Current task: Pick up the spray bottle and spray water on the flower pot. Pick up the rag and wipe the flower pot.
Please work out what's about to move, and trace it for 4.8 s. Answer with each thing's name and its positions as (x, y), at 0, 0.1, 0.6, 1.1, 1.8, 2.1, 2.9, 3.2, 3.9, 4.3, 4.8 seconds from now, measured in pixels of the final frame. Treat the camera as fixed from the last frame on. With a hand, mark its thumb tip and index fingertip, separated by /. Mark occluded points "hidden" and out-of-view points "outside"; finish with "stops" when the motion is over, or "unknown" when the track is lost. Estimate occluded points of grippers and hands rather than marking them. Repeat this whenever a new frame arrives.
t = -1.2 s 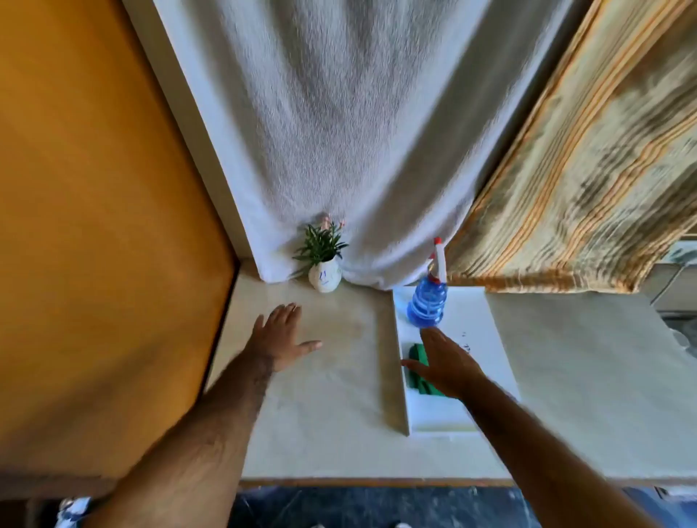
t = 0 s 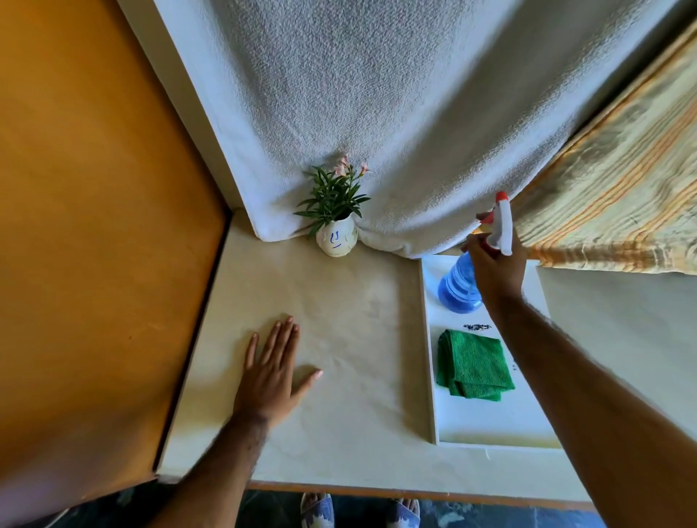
blue spray bottle: (467, 274) (465, 274) (374, 329) (368, 327) (408, 277) (462, 258) (474, 269) stops
green rag: (474, 365) (474, 365) (474, 365) (474, 365) (474, 365) (474, 365) (474, 365) (466, 358) (328, 255) (321, 255) (328, 248)
right hand: (473, 243)/(477, 220) (466, 237)/(466, 217) (352, 283)/(352, 279) (343, 267)/(347, 281) (408, 224)/(403, 229) (477, 220)/(478, 203) (459, 334)/(490, 304) (462, 390)/(459, 340) (336, 269)/(318, 253) (332, 267)/(314, 256) (335, 261)/(318, 254)

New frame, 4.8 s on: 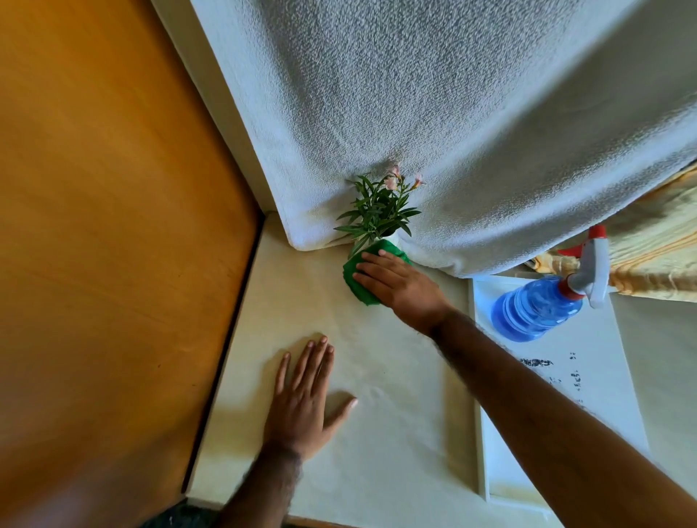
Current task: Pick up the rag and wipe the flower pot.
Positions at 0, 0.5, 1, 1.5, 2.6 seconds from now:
green rag: (372, 271) (382, 291) (371, 280) (364, 276) (499, 394)
right hand: (378, 281)/(359, 271) (398, 298)/(370, 287) (388, 293)/(358, 283) (379, 291)/(350, 282) (496, 369)/(474, 341)

